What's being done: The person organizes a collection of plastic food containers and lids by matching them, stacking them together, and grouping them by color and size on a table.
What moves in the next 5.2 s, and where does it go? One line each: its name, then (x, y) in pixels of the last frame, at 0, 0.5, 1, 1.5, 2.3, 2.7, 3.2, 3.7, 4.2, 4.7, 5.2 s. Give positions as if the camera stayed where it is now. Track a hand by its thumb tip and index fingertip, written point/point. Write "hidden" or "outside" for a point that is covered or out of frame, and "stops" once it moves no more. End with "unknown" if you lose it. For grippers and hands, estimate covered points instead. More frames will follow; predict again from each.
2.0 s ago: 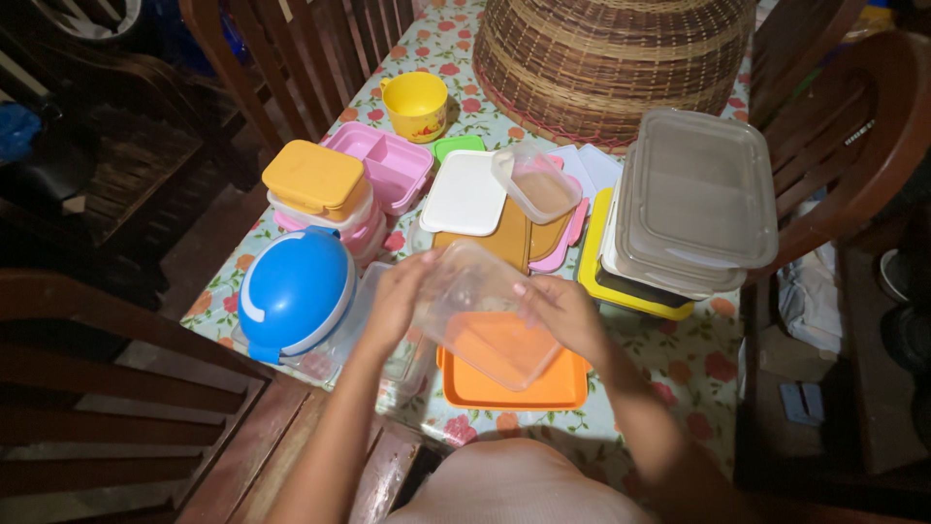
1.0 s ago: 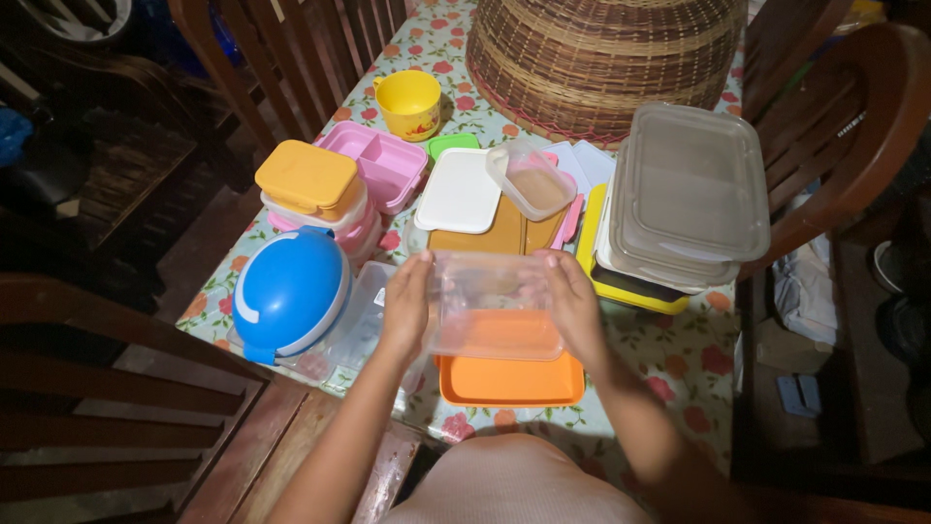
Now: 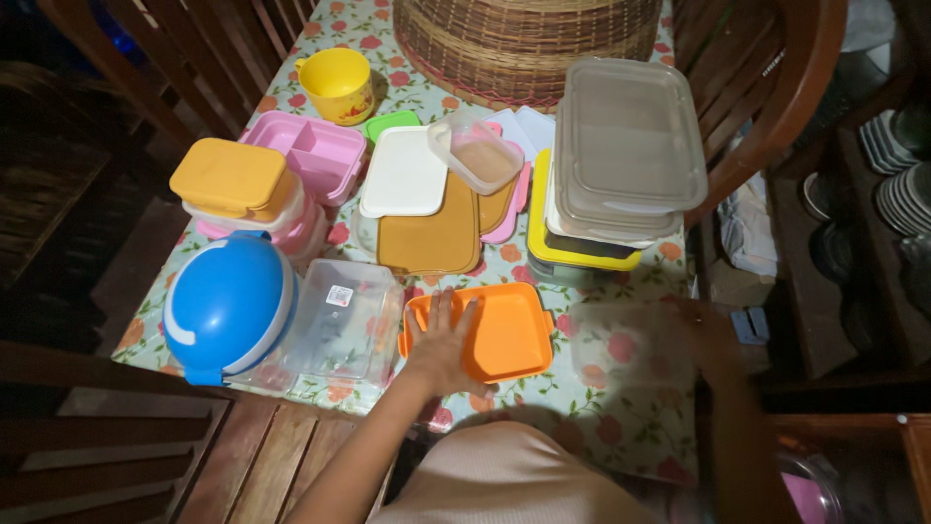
orange rectangular container: (483, 333) (475, 325) (463, 330) (473, 327) (460, 380) (460, 380) (460, 380) (460, 380) hidden hidden hidden
white rectangular lid: (406, 172) (406, 172) (392, 168) (394, 124) (430, 230) (459, 314) (471, 327) (473, 329) (479, 346) (475, 343) (471, 339)
left hand: (488, 400)/(473, 295) (511, 380)/(458, 296) (465, 366)/(411, 322) (462, 373)/(413, 320) (249, 303)/(305, 256) (415, 339)/(388, 311) (422, 367)/(389, 336) (419, 360)/(389, 337) (464, 370)/(408, 340) (488, 358)/(415, 329) (488, 358)/(414, 326)
right hand: (669, 316)/(667, 321) (504, 295)/(510, 290) (427, 209)/(422, 206) (446, 147)/(454, 133) (485, 237)/(478, 236) (535, 290)/(533, 284) (538, 309)/(541, 303) (536, 311)/(546, 311) (504, 314)/(509, 273) (478, 332)/(490, 276) (478, 342)/(480, 285)

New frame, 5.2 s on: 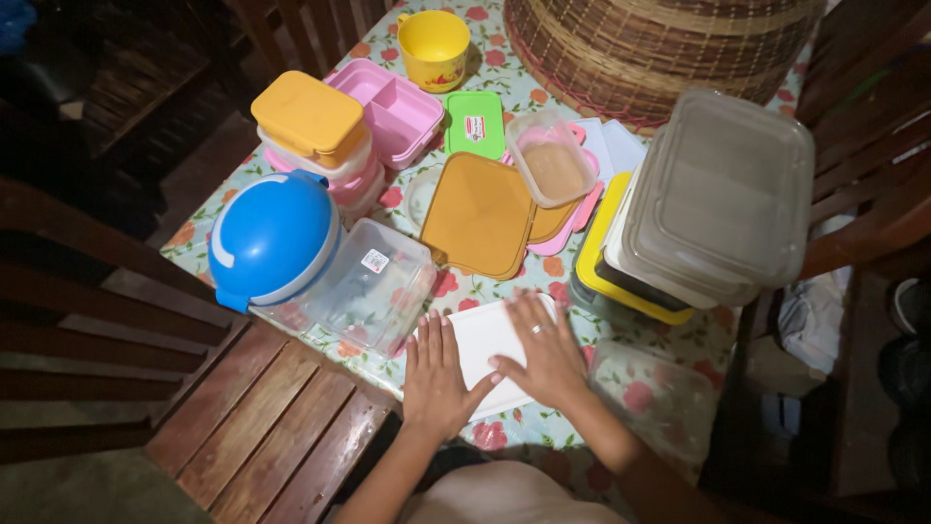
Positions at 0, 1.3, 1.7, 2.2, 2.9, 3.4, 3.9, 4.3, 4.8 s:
orange rectangular container: hidden hidden hidden (507, 318) (524, 276) (494, 282) (483, 233) (542, 390) (517, 272)
white rectangular lid: (490, 354) (493, 357) (487, 359) (506, 387) (495, 406) (474, 433) (443, 332) (507, 301) (502, 360)
left hand: (501, 374)/(439, 318) (475, 320)/(455, 284) (452, 348)/(425, 316) (447, 356)/(426, 345) (452, 366)/(440, 312) (435, 283)/(446, 275) (316, 269)/(367, 229) (469, 297)/(452, 272) (464, 329)/(458, 307)
right hand: (496, 355)/(516, 299) (520, 332)/(539, 296) (548, 332)/(578, 298) (589, 360)/(612, 333) (600, 302)/(592, 270) (549, 298)/(556, 263) (536, 345)/(533, 306) (552, 356)/(556, 318) (656, 364)/(650, 353)

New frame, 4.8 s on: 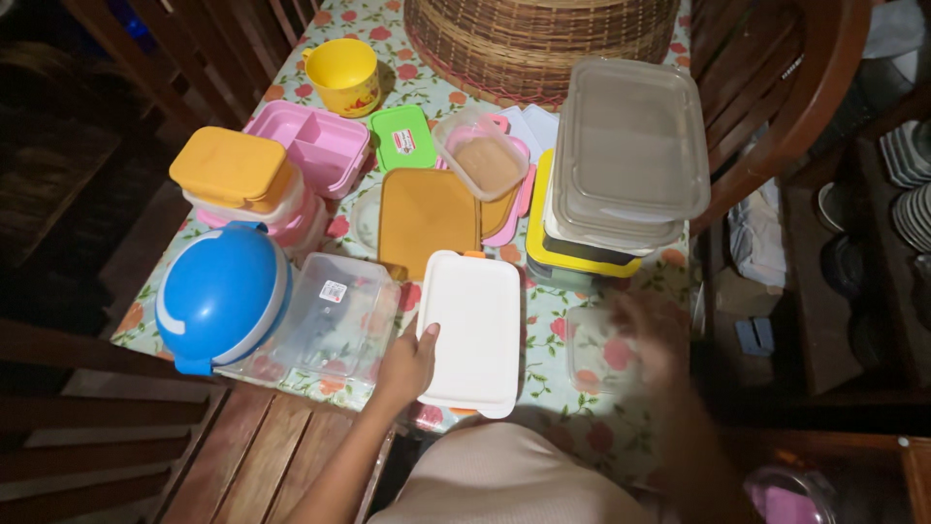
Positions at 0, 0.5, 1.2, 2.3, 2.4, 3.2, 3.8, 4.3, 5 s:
clear shallow rectangular container: (611, 354) (611, 354) (611, 354) (662, 396) (660, 401) (656, 381) stops
orange rectangular container: (470, 256) (457, 407) (457, 407) (552, 274) (565, 281) (540, 431) stops
white rectangular lid: (468, 332) (495, 317) (495, 317) (546, 345) (556, 353) (544, 362) stops
stack of gray, white and yellow containers: (623, 163) (623, 163) (705, 187) stops
large mustard rectangular lid: (428, 218) (428, 218) (428, 218) (428, 218) (428, 218) (435, 246) (382, 190) (343, 204) (343, 193)
mustard oval lid: (498, 210) (498, 210) (498, 210) (498, 210) (498, 210) (498, 210) (488, 207) (434, 160) (461, 205)
left hand: (434, 324)/(424, 306) (500, 209)/(514, 214) (619, 199)/(632, 207) (493, 351)/(501, 320) (505, 358)/(505, 325) (430, 289)/(438, 291) (380, 231)/(378, 225) (336, 242)/(336, 230) (327, 262)/(323, 248)
right hand: (617, 306)/(610, 298) (683, 227)/(635, 225) (712, 244)/(689, 235) (690, 353)/(687, 337) (677, 345)/(672, 328) (500, 251)/(504, 228) (493, 240)/(490, 240) (470, 189)/(470, 184) (461, 260)/(462, 252)

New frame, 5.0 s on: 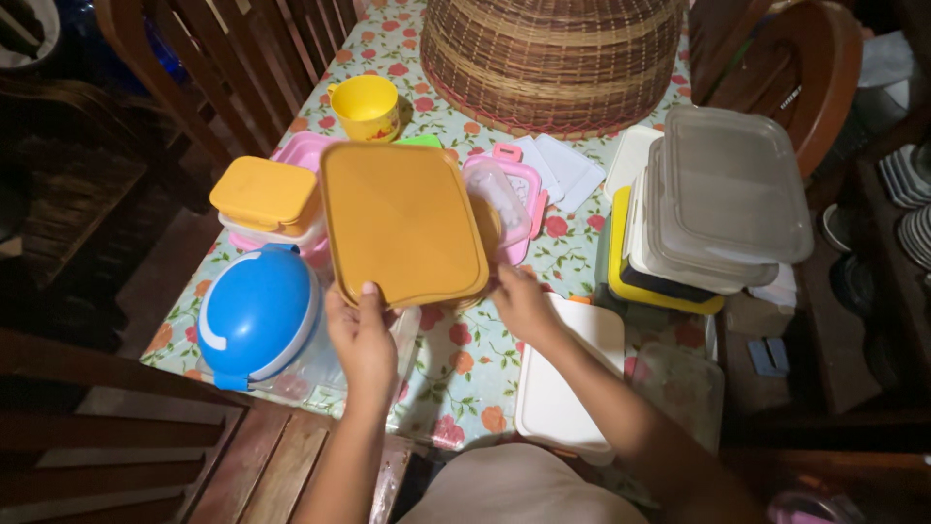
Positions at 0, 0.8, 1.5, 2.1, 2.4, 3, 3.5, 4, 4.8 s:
large mustard rectangular lid: (402, 223) (537, 212) (541, 222) (545, 223) (521, 230) (499, 240) (512, 78) (473, 72) (463, 93)
mustard oval lid: (486, 233) (459, 277) (483, 260) (485, 240) (475, 253) (462, 267) (501, 111) (467, 100) (463, 121)
pink divided lunch box: (303, 156) (303, 156) (303, 156) (303, 156) (303, 156) (303, 156) (303, 156) (303, 156) (328, 154)
left hand: (365, 286)/(361, 273) (456, 321)/(464, 322) (469, 294)/(471, 296) (489, 302)/(443, 272) (500, 315)/(438, 271) (480, 306)/(424, 276) (483, 354)/(446, 306) (490, 365)/(455, 319) (487, 355)/(453, 308)
right hand: (485, 286)/(486, 278) (566, 272)/(577, 248) (570, 294)/(579, 264) (567, 294)/(579, 267) (555, 294)/(551, 273) (524, 293)/(539, 266) (538, 133)/(558, 104) (487, 100)/(503, 75) (381, 200)/(377, 197)

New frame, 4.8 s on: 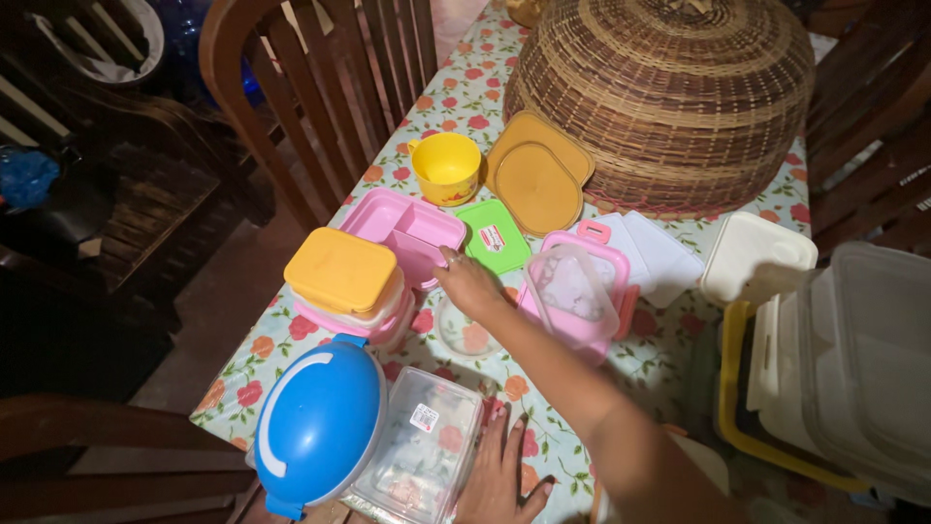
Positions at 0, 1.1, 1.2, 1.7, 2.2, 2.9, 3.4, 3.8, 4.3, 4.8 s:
white rectangular lid: (695, 469) (695, 469) (695, 469) (695, 469) outside outside stops
small clear rectangular tub: (572, 291) (572, 291) (572, 291) (572, 291) (572, 291) (572, 291) (572, 291) (572, 291) (572, 300) (545, 292)
pink divided lunch box: (404, 237) (545, 295) (552, 337) (591, 513) (582, 509) (580, 491) (572, 486) stops
left hand: (549, 487)/(514, 421) (546, 492)/(514, 426) (546, 495)/(515, 430) (467, 469)/(518, 460) (502, 516)/(522, 500) (511, 505)/(516, 482) (502, 491)/(495, 463) (496, 487)/(487, 456) stops
right hand: (447, 280)/(442, 274) (622, 379)/(625, 363) (641, 426)/(644, 405) outside outside (672, 433)/(648, 439) (646, 442)/(638, 431) (642, 421)/(648, 395) (544, 374)/(546, 349) (529, 314)/(522, 310)

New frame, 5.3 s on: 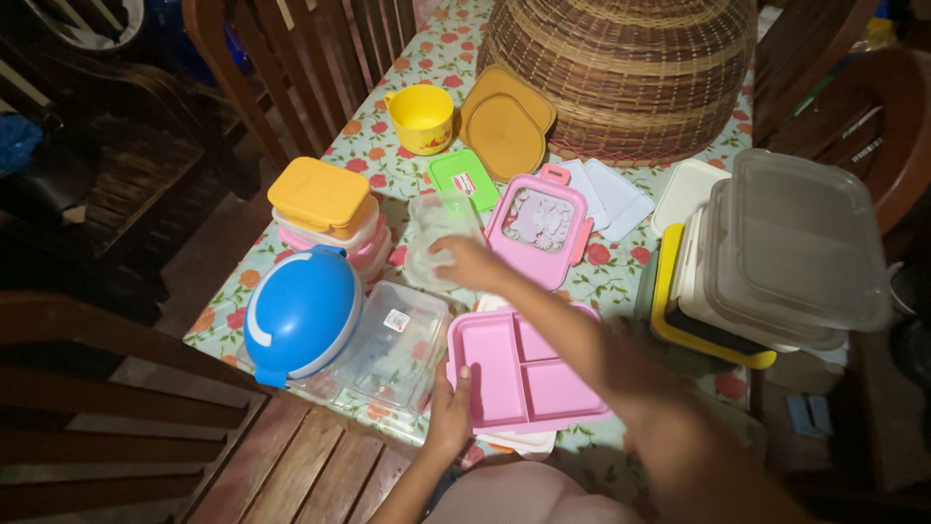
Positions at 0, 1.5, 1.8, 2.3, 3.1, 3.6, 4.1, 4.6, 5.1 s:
pink divided lunch box: (527, 370) (537, 372) (532, 367) (534, 379) (530, 399) (534, 434) (528, 448) (526, 449) (521, 451)
cream lid with round recess: (687, 195) (687, 195) (703, 183) (703, 161) (547, 325) (540, 369) (548, 384) (543, 383) (538, 382)
left hand: (464, 367)/(460, 350) (471, 368)/(457, 346) (468, 365)/(456, 344) (465, 368)/(464, 351) (447, 358)/(452, 342) (461, 375)/(456, 354) (464, 397)/(452, 366) (461, 401)/(453, 358) (461, 371)/(450, 349)
right hand: (439, 275)/(434, 255) (644, 201)/(656, 206) (655, 204)/(662, 210) (663, 175)/(665, 173) (617, 406)/(612, 398) (631, 439)/(610, 424) (619, 453)/(618, 450) (604, 396)/(616, 356) (608, 389)/(610, 358)

